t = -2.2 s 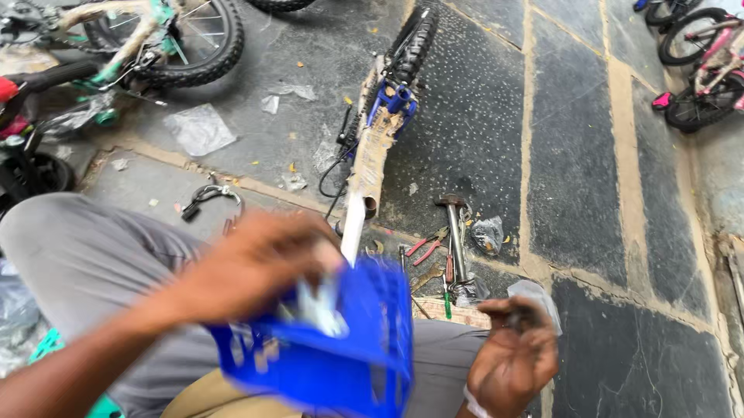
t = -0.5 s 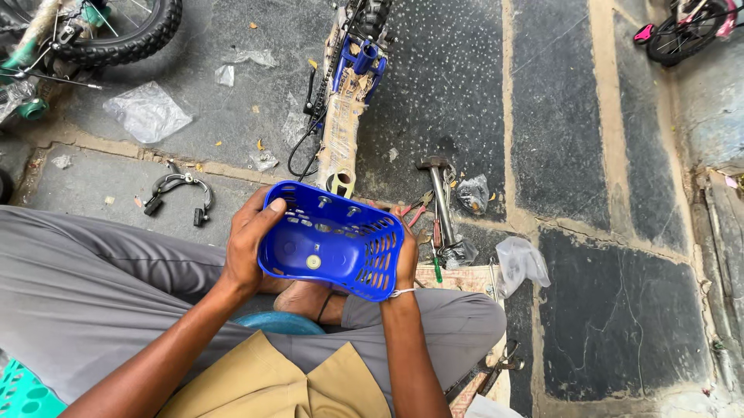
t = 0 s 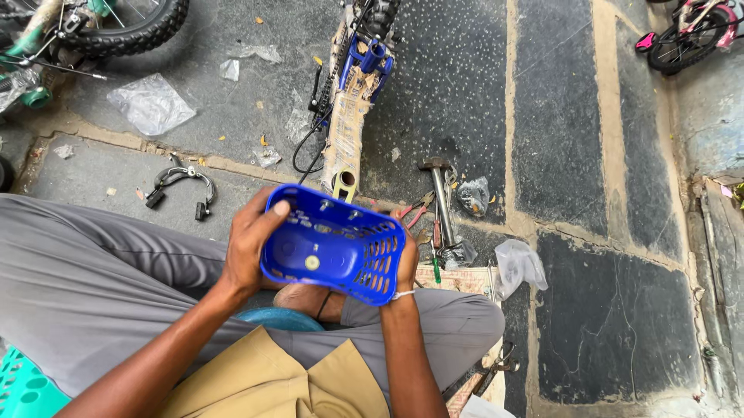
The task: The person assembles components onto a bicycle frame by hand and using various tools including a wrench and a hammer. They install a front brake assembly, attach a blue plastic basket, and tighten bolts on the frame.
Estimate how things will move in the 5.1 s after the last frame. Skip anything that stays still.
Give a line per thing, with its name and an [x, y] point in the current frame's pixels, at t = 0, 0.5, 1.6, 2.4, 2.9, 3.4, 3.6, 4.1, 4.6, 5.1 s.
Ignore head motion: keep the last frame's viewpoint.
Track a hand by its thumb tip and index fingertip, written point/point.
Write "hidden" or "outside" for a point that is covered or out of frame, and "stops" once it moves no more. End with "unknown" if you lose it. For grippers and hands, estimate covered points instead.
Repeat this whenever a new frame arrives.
right hand: [399, 212]/[376, 213] [396, 214]/[374, 214] [344, 196]/[360, 179] [348, 167]/[365, 168] [354, 156]/[354, 143] [344, 172]/[347, 153] [347, 165]/[355, 149] [346, 176]/[357, 160] [332, 184]/[366, 187] [332, 188]/[354, 181]

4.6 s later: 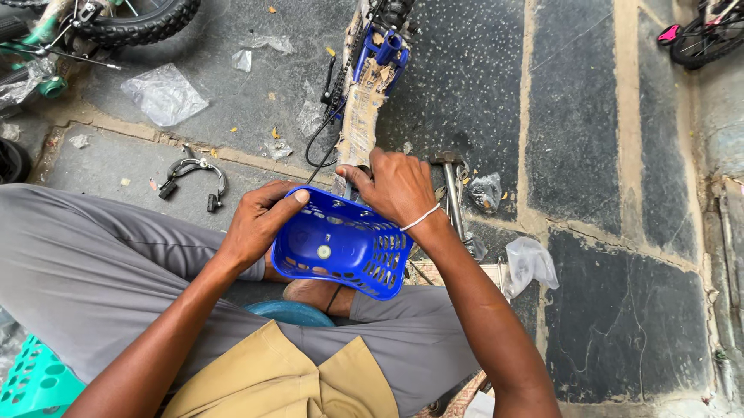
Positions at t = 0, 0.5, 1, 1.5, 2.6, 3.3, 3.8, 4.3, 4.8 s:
right hand: [345, 174]/[379, 177] [345, 178]/[366, 172] [353, 178]/[368, 171] [354, 179]/[369, 172] [351, 177]/[374, 169] [354, 188]/[358, 169] [355, 164]/[367, 131] [359, 179]/[363, 153] [362, 188]/[355, 166]

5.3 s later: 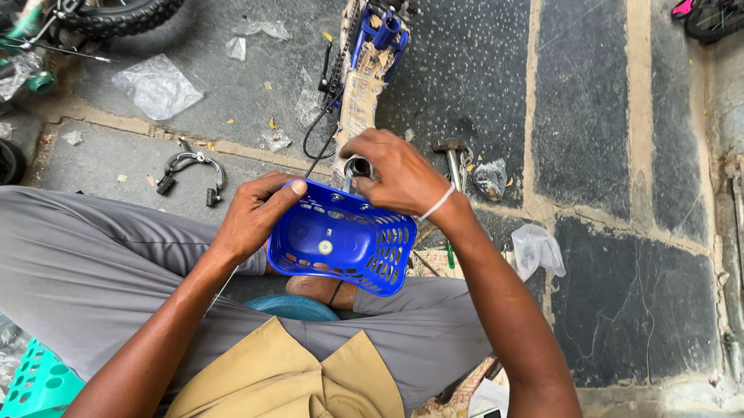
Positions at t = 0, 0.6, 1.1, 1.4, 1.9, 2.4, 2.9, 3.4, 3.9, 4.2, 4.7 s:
large open-ended wrench: hidden hidden hidden hidden [389, 237] [400, 231] [398, 221] [414, 203] [401, 211] [403, 212] [406, 205]
left hand: [300, 188]/[307, 189] [300, 188]/[305, 191] [299, 186]/[304, 189] [269, 197]/[271, 172] [289, 362]/[281, 351] [286, 281]/[284, 277] [283, 274]/[290, 273] [301, 252]/[293, 225] [339, 216]/[319, 179] [335, 216]/[319, 184] [335, 216]/[323, 193]
right hand: [357, 181]/[357, 163] [371, 176]/[357, 160] [354, 173]/[365, 160] [369, 151]/[369, 145] [380, 248]/[394, 236] [384, 229]/[395, 229] [387, 216]/[392, 231] [402, 198]/[404, 207] [390, 207]/[393, 222] [392, 206]/[394, 221] [390, 199]/[389, 210]

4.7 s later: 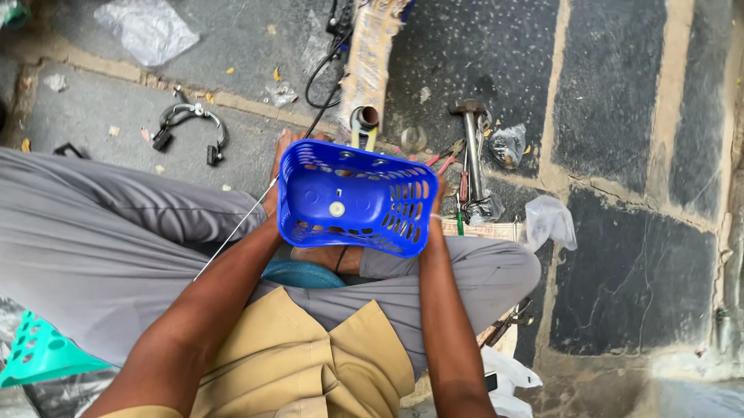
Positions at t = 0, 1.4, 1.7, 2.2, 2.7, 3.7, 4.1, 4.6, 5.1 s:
blue plastic basket with metal bracket: [356, 199] [356, 199] [356, 199] [356, 199] [337, 202] [351, 208] [350, 200] [357, 209] [357, 201]
metal headset lock nut: [366, 117] [367, 124] [369, 124] [370, 120] [365, 137] [361, 147] [365, 129] [376, 126] [371, 117]
large open-ended wrench: [418, 163] [412, 104] [424, 140] [463, 105] [419, 94] [402, 107] [418, 129] [430, 137] [457, 122]
left hand: [342, 171]/[331, 145] [338, 185]/[331, 152] [339, 172]/[327, 147] [337, 299]/[332, 287] [310, 161]/[308, 139] [327, 193]/[318, 164] [327, 182]/[313, 167] [341, 164]/[328, 156] [362, 172]/[344, 146]
right hand: [401, 154]/[399, 167] [392, 126]/[397, 121] [393, 142]/[410, 134] [439, 106]/[441, 109] [393, 114]/[395, 114] [393, 137]/[403, 131] [396, 151]/[406, 131] [414, 136]/[416, 135] [434, 123]/[437, 134]

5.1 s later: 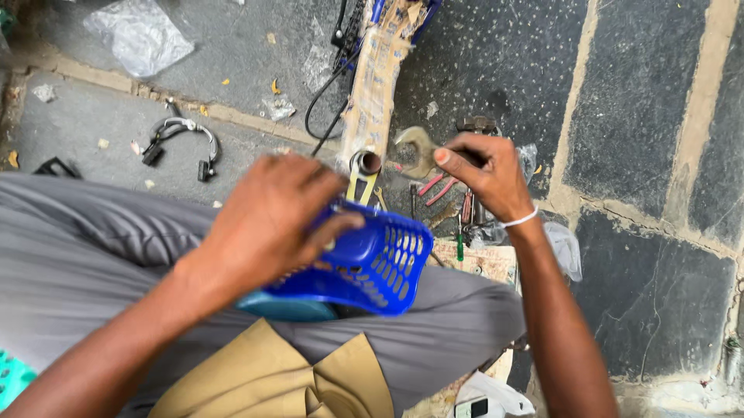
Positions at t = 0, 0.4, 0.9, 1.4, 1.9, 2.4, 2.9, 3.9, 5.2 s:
blue plastic basket with metal bracket: [346, 258] [346, 247] [334, 228] [333, 224] [335, 223] [335, 223] [335, 223] [326, 228] [331, 247]
metal headset lock nut: [367, 164] [362, 159] [355, 152] [354, 149] [368, 155] [364, 160] [364, 145] stops
large open-ended wrench: [465, 157] [415, 125] [414, 126] [417, 136] [430, 138] [425, 141] [426, 143] [422, 145] [427, 135]
left hand: [353, 225]/[336, 194] [342, 239]/[349, 212] [332, 238]/[337, 210] [344, 232]/[335, 211] [285, 179]/[307, 142] [325, 208]/[326, 179] [325, 199]/[324, 176] [322, 215]/[324, 196] [333, 189]/[334, 183]
right hand: [439, 158]/[442, 164] [383, 154]/[394, 144] [386, 172]/[392, 136] [384, 179]/[396, 143] [401, 176]/[402, 151] [397, 179]/[402, 151] [393, 181]/[400, 143] [391, 184]/[405, 149] [400, 160]/[410, 135]

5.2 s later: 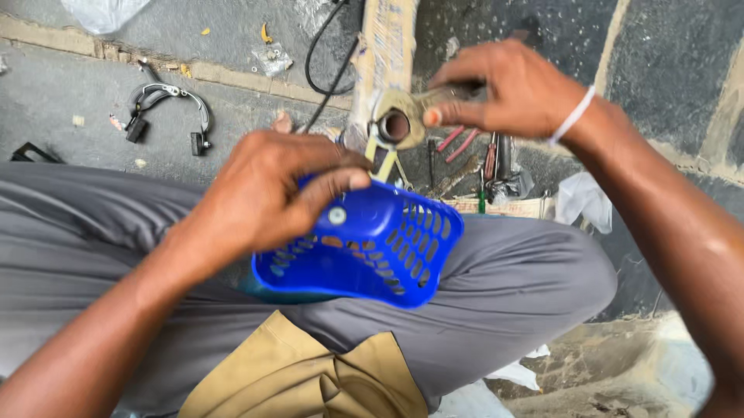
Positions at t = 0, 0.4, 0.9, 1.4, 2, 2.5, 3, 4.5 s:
blue plastic basket with metal bracket: [358, 244] [359, 248] [362, 246] [358, 246] [364, 204] [358, 176] [356, 203] [335, 187]
metal headset lock nut: [394, 125] [392, 126] [394, 115] [399, 125] [412, 118] stops
large open-ended wrench: [463, 91] [460, 116] [466, 121] [455, 122] [427, 115] [430, 126] [435, 146] [435, 146]
left hand: [357, 176]/[355, 166] [352, 214]/[356, 192] [354, 216]/[362, 178] [355, 204]/[361, 181] [318, 137]/[318, 82] [355, 134]/[342, 100] [353, 150]/[332, 118] [211, 138]/[210, 135]
right hand: [431, 126]/[438, 90] [430, 155]/[454, 120] [428, 160]/[459, 123] [440, 107]/[454, 126] [435, 89]/[433, 95] [474, 157]/[431, 152] [454, 162]/[419, 159] [398, 197]/[400, 188]

